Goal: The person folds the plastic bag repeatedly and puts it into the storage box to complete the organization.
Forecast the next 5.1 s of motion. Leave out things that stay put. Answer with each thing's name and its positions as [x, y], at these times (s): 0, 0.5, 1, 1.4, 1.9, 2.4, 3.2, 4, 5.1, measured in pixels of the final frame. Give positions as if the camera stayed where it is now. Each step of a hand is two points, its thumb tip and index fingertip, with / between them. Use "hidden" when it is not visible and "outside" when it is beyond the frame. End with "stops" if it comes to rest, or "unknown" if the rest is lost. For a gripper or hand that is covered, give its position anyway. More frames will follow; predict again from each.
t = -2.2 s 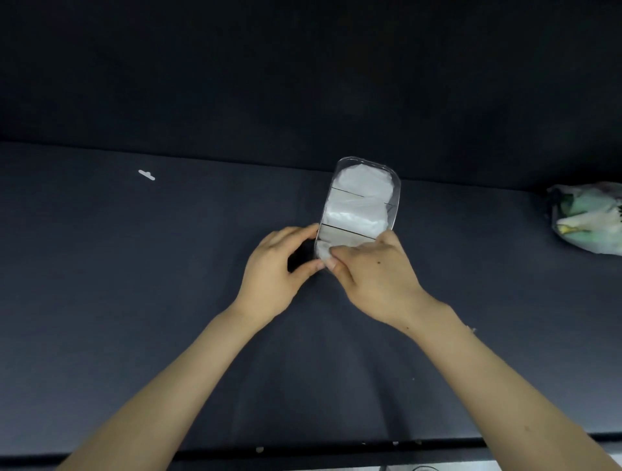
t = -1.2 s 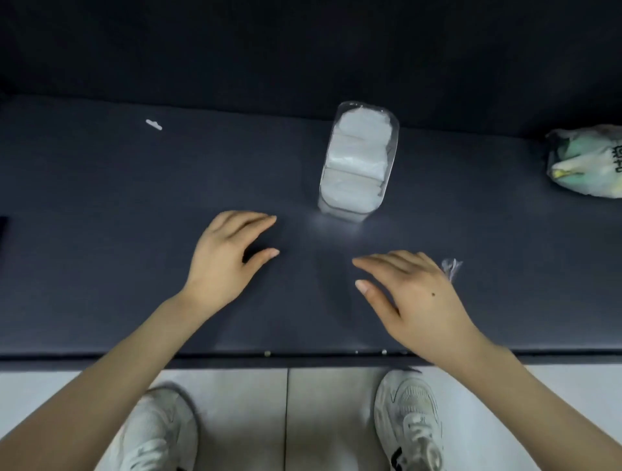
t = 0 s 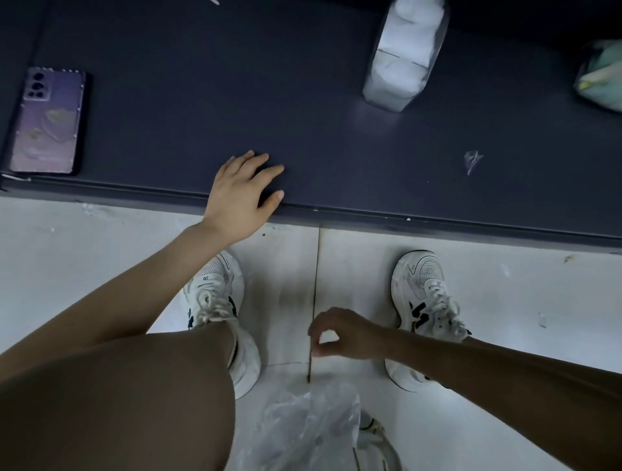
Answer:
clear plastic bag: [301, 432] [300, 419] [312, 254] [360, 157] [345, 97] [302, 73] [279, 40] [312, 21] [231, 34]
left hand: [280, 193]/[273, 177] [275, 200]/[273, 178] [319, 154]/[327, 164] [353, 75]/[332, 63] [333, 55]/[314, 76] [302, 111]/[301, 90] [323, 76]/[320, 75] [318, 8]/[304, 27] outside
right hand: [308, 354]/[306, 345] [300, 365]/[298, 362] [323, 213]/[326, 212] [349, 80]/[373, 97] [369, 35]/[367, 73] [363, 33]/[356, 55] [343, 50]/[327, 28] [322, 8]/[322, 43] [311, 30]/[316, 37]

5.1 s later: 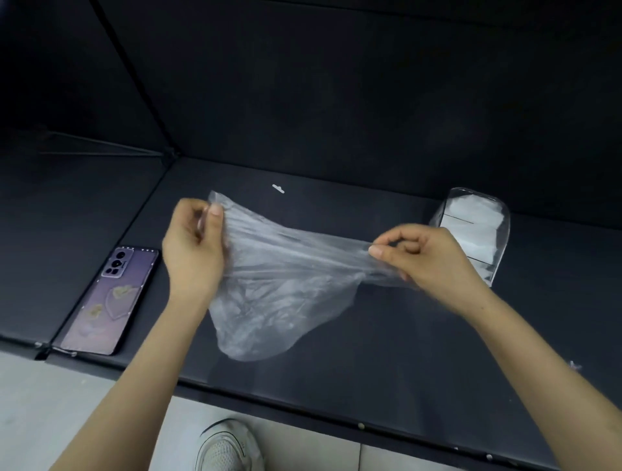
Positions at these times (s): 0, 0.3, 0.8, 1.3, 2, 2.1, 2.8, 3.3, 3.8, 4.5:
clear plastic bag: [287, 282] [295, 268] [297, 252] [293, 268] [286, 287] [288, 291] [293, 305] [293, 300] [293, 301] [288, 322]
left hand: [215, 205]/[219, 217] [226, 209]/[233, 222] [267, 281]/[274, 280] [240, 261]/[234, 277] [200, 285]/[205, 315] [207, 290]/[210, 317] [226, 349]/[217, 351] [260, 341]/[265, 307] [253, 345]/[261, 328] [228, 299]/[222, 319]
right hand: [367, 246]/[372, 250] [360, 228]/[375, 209] [332, 270]/[335, 281] [354, 275]/[350, 250] [367, 345]/[380, 338] [373, 360]/[380, 346] [254, 278]/[250, 249] [309, 348]/[305, 314] [316, 357]/[321, 363] [314, 295]/[316, 300]

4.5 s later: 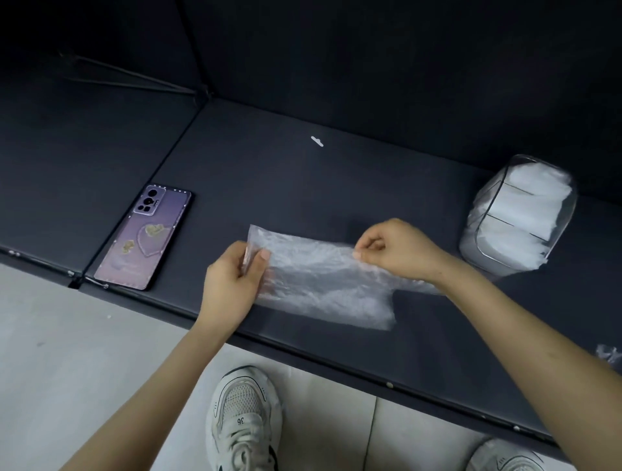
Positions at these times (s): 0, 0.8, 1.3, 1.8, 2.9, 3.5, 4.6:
clear plastic bag: [323, 278] [330, 271] [332, 273] [341, 275] [341, 270] [336, 272] [326, 265]
left hand: [263, 249]/[256, 268] [313, 277]/[300, 241] [311, 276]/[297, 238] [290, 299]/[289, 285] [328, 282]/[317, 249] [329, 276]/[312, 235] [352, 265]/[327, 252]
right hand: [352, 254]/[353, 259] [319, 269]/[322, 242] [364, 312]/[373, 268] [373, 290]/[372, 295] [342, 280]/[339, 255] [380, 275]/[388, 273] [354, 277]/[358, 284]

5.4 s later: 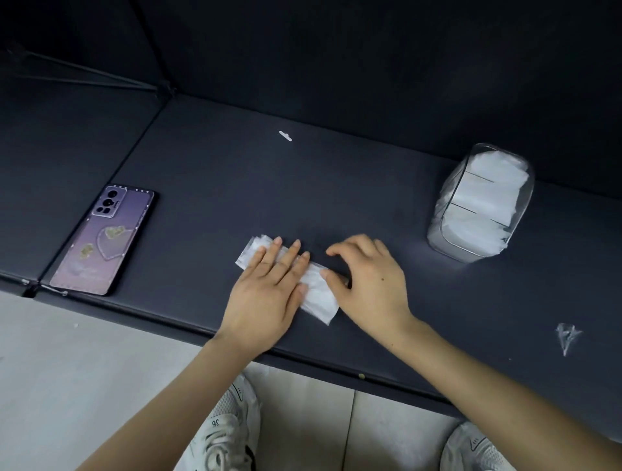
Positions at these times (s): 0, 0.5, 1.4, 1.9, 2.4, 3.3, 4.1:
clear plastic bag: [296, 279] [296, 278] [299, 275] [319, 285] [341, 265] [431, 258] [477, 232]
left hand: [302, 277]/[300, 256] [272, 267]/[270, 240] [275, 271]/[267, 243] [319, 287]/[323, 271] [339, 259]/[339, 251] [426, 258]/[420, 237] [464, 238]/[452, 228]
right hand: [326, 265]/[330, 254] [319, 291]/[324, 260] [339, 275]/[349, 269] [356, 262]/[350, 250] [348, 266]/[348, 250] [437, 255]/[431, 247] [504, 221]/[497, 218]

